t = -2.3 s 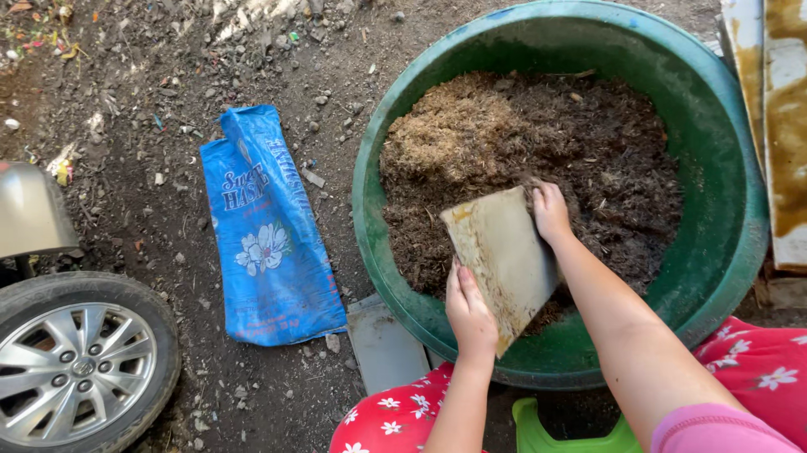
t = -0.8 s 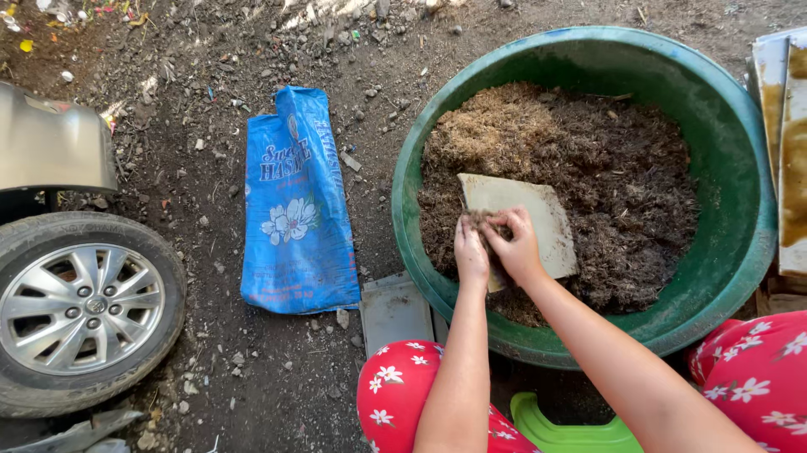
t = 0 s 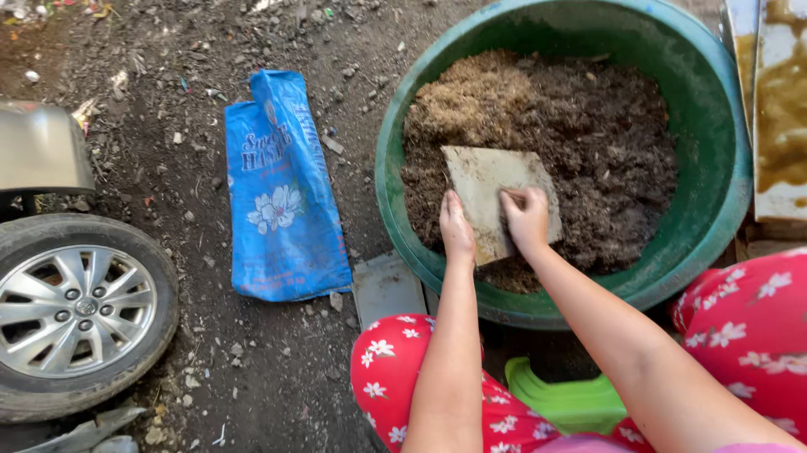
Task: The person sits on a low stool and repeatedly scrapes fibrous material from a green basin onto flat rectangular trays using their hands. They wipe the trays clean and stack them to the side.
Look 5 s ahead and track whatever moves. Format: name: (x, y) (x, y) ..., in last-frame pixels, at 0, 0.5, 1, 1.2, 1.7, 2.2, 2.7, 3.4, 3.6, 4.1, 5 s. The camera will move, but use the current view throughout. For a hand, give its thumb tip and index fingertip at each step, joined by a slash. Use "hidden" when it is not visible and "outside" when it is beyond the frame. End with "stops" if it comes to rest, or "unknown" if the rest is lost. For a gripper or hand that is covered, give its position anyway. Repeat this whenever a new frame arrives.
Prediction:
flat rectangular metal tray: (497, 201) (494, 203) (498, 196) (499, 197) (505, 208) (491, 219) (493, 217) (488, 227) (491, 230) (485, 238) (491, 230)
clump of brown fibrous material: (514, 201) (509, 229) (521, 237) (481, 232) (456, 157) (549, 210) (562, 223) (595, 212) (487, 228) (555, 188) (451, 216)
left hand: (447, 192)/(448, 187) (439, 193)/(443, 186) (444, 185)/(451, 178) (426, 194)/(445, 181) (441, 203)/(448, 199) (443, 210)/(438, 217) (450, 211)/(430, 217) (424, 228)/(414, 233) (426, 236)/(417, 240) (431, 246)/(426, 251) (423, 242)/(434, 248)
right hand: (501, 194)/(509, 194) (498, 226)/(506, 226) (507, 233)/(516, 232) (474, 235)/(481, 229) (446, 158)/(454, 157) (553, 195)/(552, 205) (555, 213)/(562, 210) (584, 226)/(599, 192) (485, 244)/(490, 204) (542, 190)/(547, 173) (448, 229)/(446, 214)

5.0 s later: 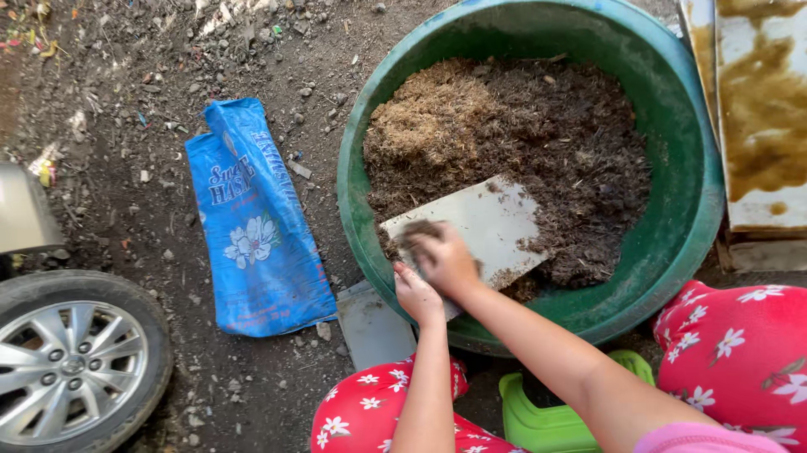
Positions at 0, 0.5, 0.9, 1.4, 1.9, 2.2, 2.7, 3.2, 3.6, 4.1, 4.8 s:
flat rectangular metal tray: (467, 243) (467, 239) (465, 234) (448, 231) (431, 243) (397, 215) (354, 207) (328, 242) (201, 328) (375, 366) (366, 318)
clump of brown fibrous material: (422, 237) (440, 254) (543, 228) (539, 153) (532, 143) (504, 175) hidden hidden hidden hidden hidden
left hand: (398, 265)/(412, 267) (394, 256)/(406, 257) (410, 242)/(401, 242) (379, 254)/(377, 246) (349, 268)/(345, 259) (313, 252)/(309, 242) (285, 230)/(278, 224) (246, 278)/(251, 264) (221, 396)/(227, 378) (374, 433)/(379, 421) (288, 307)/(263, 305)
right hand: (420, 250)/(417, 235) (434, 272)/(432, 255) (525, 220)/(536, 212) (526, 159)/(537, 137) (510, 150)/(524, 124) (487, 194)/(494, 168) (460, 180)/(463, 155) (513, 153)/(520, 148) (520, 198)/(522, 180) (551, 196)/(548, 184) (785, 28)/outside

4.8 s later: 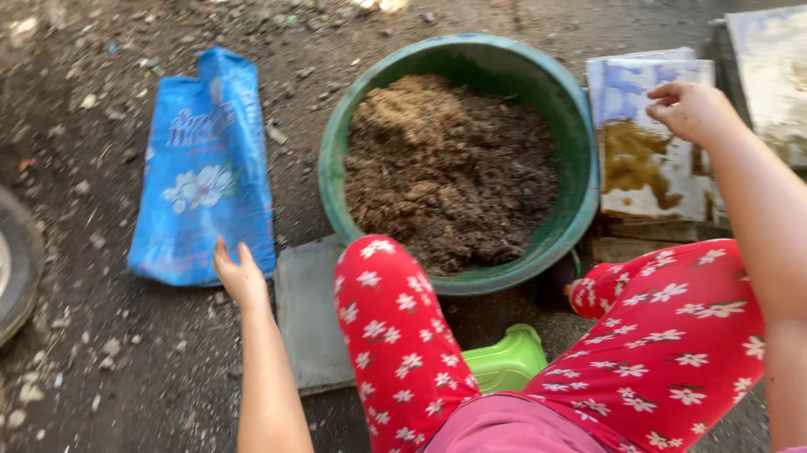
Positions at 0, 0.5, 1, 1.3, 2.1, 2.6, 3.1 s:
brown-stained rectangular metal tray: (656, 138) (656, 138) (656, 138) (665, 137) (545, 158) (380, 170) (384, 158)
left hand: (243, 237)/(216, 230) (604, 179)/(603, 177) (598, 215)/(601, 222) (594, 219)/(594, 223) (427, 133)/(428, 138) (317, 126)/(316, 126) (347, 130)/(338, 145)
right hand: (639, 111)/(643, 95) (662, 132)/(651, 124) (667, 155)/(658, 147) (662, 155)/(652, 149) (664, 148)/(658, 142) (542, 214)/(536, 202) (451, 290)/(421, 259)

